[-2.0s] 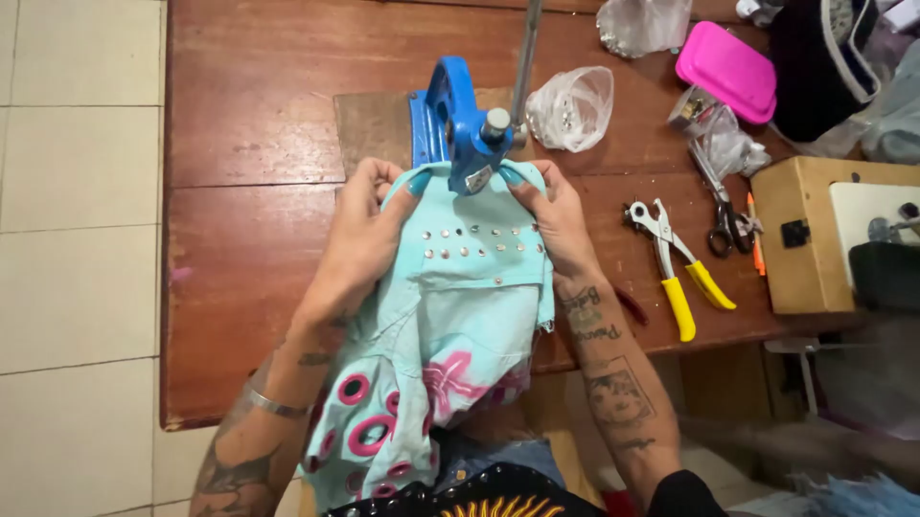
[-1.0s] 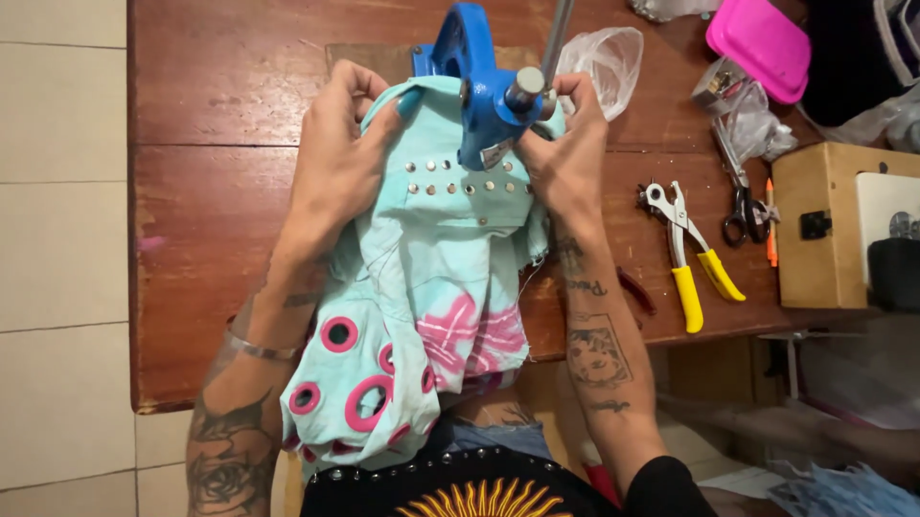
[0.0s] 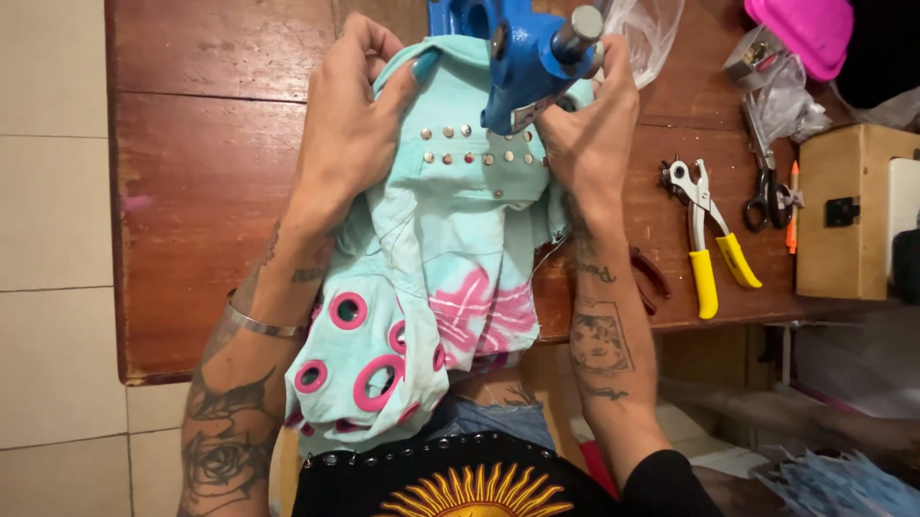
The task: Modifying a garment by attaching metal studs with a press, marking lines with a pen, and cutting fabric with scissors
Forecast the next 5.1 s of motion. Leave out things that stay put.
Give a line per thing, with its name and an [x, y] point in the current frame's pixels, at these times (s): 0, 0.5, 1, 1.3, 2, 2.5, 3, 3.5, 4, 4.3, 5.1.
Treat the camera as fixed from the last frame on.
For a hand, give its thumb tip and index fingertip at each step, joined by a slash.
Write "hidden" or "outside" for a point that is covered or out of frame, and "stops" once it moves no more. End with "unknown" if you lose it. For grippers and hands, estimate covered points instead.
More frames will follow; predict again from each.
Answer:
mint denim garment with pink eyelets and studs: [434, 241] [433, 243] [441, 245] [442, 246] [447, 249] [447, 274] [443, 285] [443, 280] [447, 276] [444, 264] [452, 264]
blue lever hand press on wooden base: [515, 55] [515, 55] [515, 55] [515, 55] [515, 55] [510, 80] [458, 141] hidden [464, 75] [466, 59] [514, 28]
left hand: [418, 61]/[400, 67] [416, 71]/[396, 77] [421, 87]/[393, 64] [489, 166]/[481, 100] [490, 146]/[488, 125] [495, 160]/[488, 137] [491, 160]/[486, 139] [490, 154]/[490, 130] [489, 150]/[493, 126] [488, 143]/[489, 122] [470, 154]/[434, 11]
right hand: [524, 77]/[568, 65] [516, 79]/[577, 64] [514, 79]/[568, 50] [509, 78]/[565, 52] [506, 91]/[546, 55] [900, 37]/[894, 67] unknown

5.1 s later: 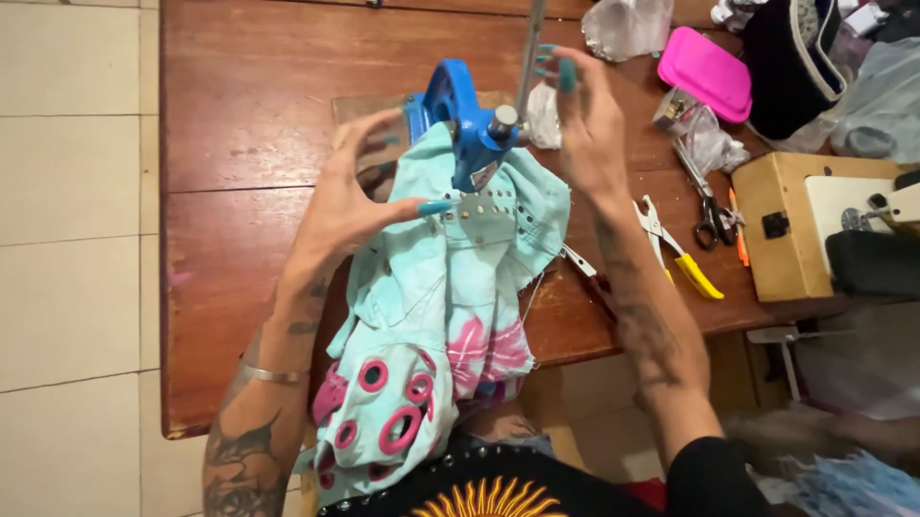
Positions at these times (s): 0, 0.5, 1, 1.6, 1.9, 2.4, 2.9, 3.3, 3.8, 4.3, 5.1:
mint denim garment with pink eyelets and studs: [438, 302] [434, 316] [425, 327] [445, 352] [440, 418] [422, 398] [465, 362] [417, 364] [391, 355] [388, 350] [390, 358]
blue lever hand press on wooden base: [463, 125] [460, 125] [456, 127] [449, 191] stops
left hand: [442, 215]/[406, 120] [443, 224]/[446, 180] [430, 219]/[411, 148] [440, 258]/[437, 256] [436, 385]/[448, 346] [348, 343]/[356, 344] [343, 365]/[356, 337] [322, 349]/[288, 309] [367, 460]/[378, 408] [385, 409]/[376, 355] [102, 493]/[110, 485]
right hand: [551, 73]/[556, 40] [590, 20]/outside [522, 11]/outside [599, 35]/outside [553, 370]/[550, 288] [506, 345]/[505, 300] [607, 284]/[631, 247] [534, 284]/[543, 260] [468, 373]/[456, 312] [440, 413]/[418, 351] [520, 259]/[548, 223]

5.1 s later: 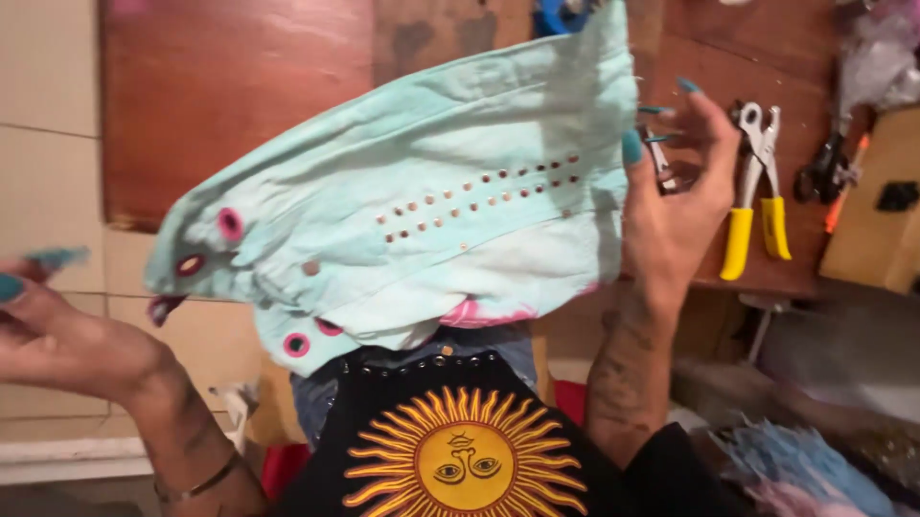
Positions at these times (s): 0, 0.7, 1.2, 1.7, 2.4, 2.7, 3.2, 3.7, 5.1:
mint denim garment with pink eyelets and studs: [410, 215] [418, 261] [443, 256] [454, 215] [444, 173] [415, 183] [409, 202] [448, 208] [669, 469]
left hand: [7, 279]/[23, 269] [158, 300]/[115, 292] [130, 36]/[102, 84] [314, 120]/outside [419, 220]/[403, 190] [397, 239]/[405, 213] [373, 261]/[381, 244] [345, 165]/[331, 126] [560, 394]/[570, 380]
right hand: [630, 135]/[690, 94] [796, 204]/[822, 214] [788, 309]/[811, 330] [756, 243]/[765, 261] [481, 204]/[495, 184] [389, 180]/[433, 164] [419, 151]/[438, 157] [540, 205]/[568, 181] outside

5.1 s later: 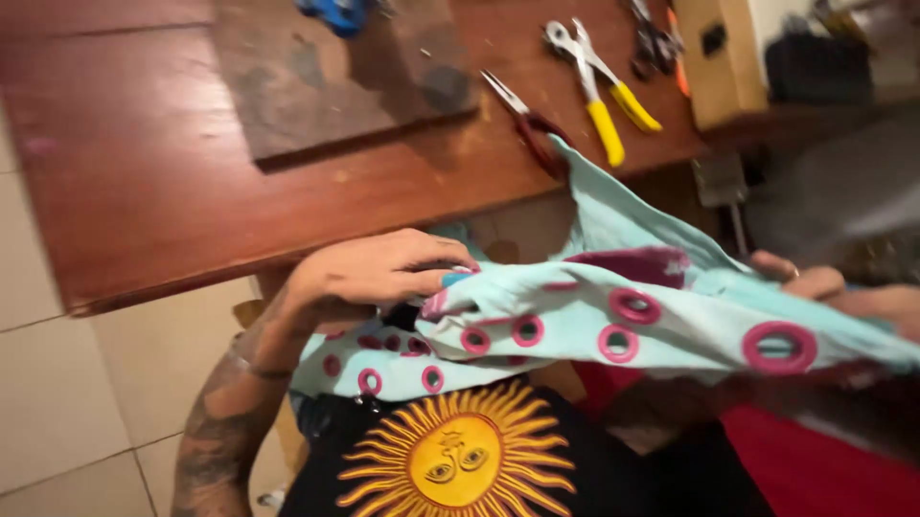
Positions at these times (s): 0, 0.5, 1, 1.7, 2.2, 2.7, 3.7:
mint denim garment with pink eyelets and studs: [589, 313] [594, 280] [502, 283] [392, 241] [380, 196] [357, 158] [370, 277]
blue lever hand press on wooden base: [338, 13] [338, 13] [338, 13] outside outside outside hidden
left hand: [456, 281]/[477, 278] [465, 291]/[477, 258] [374, 303]/[376, 304] [277, 161]/[252, 169] [263, 48]/[239, 56] [203, 25]/[175, 20] [62, 239]/outside
right hand: [816, 365]/[815, 358] [799, 300]/[787, 286] [647, 232]/[643, 209] [412, 114]/[434, 126] [399, 34]/[420, 43] outside [792, 41]/[795, 62]

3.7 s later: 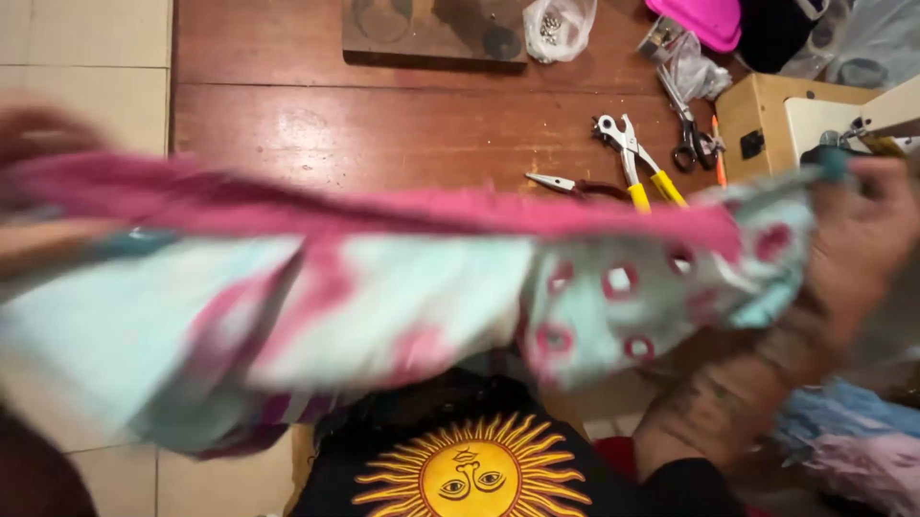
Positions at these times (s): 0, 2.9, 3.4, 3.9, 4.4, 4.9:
mint denim garment with pink eyelets and studs: [410, 294] [402, 222] [417, 206] [428, 212] [411, 219] [402, 221]
right hand: [812, 151]/[818, 169] [514, 179]/[529, 136] [520, 226]/[514, 200] [539, 232]/[527, 196] [538, 229]/[528, 194] [539, 235]/[530, 201]

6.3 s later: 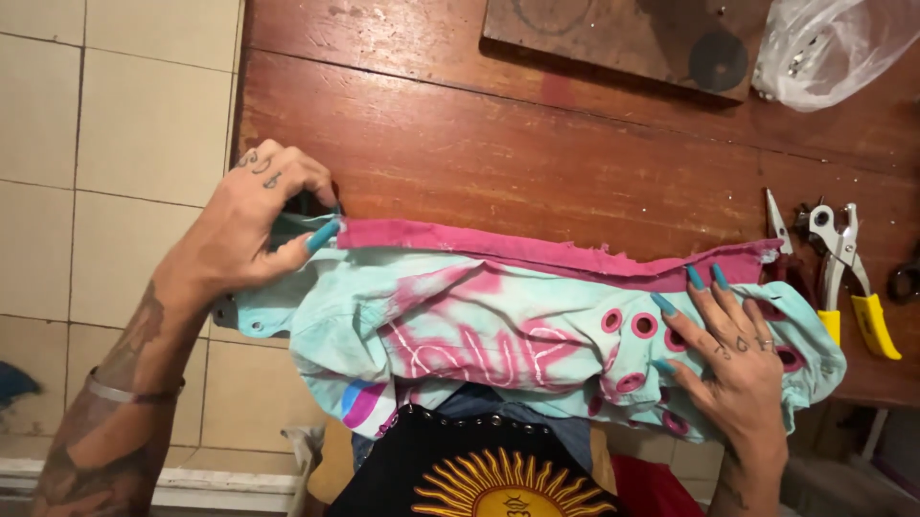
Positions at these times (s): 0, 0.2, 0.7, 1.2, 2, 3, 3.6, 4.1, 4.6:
mint denim garment with pink eyelets and studs: [496, 323] [498, 328] [502, 316] [494, 306] [498, 296] [497, 296] [497, 300] [478, 324] [483, 304]
left hand: [313, 230]/[326, 203] [336, 273]/[337, 202] [348, 175]/[328, 183] [363, 116]/[340, 122] [384, 95]/[352, 88] [382, 98]/[355, 90] [389, 96]/[358, 90] [379, 83]/[356, 93] [253, 330]/[204, 315]
right hand: [665, 359]/[671, 311] [666, 359]/[671, 313] [668, 359]/[673, 311] [665, 358]/[671, 311] [666, 353]/[674, 309] [665, 355]/[671, 309] [701, 330]/[715, 295] [470, 209]/[476, 202] [460, 177]/[478, 149]

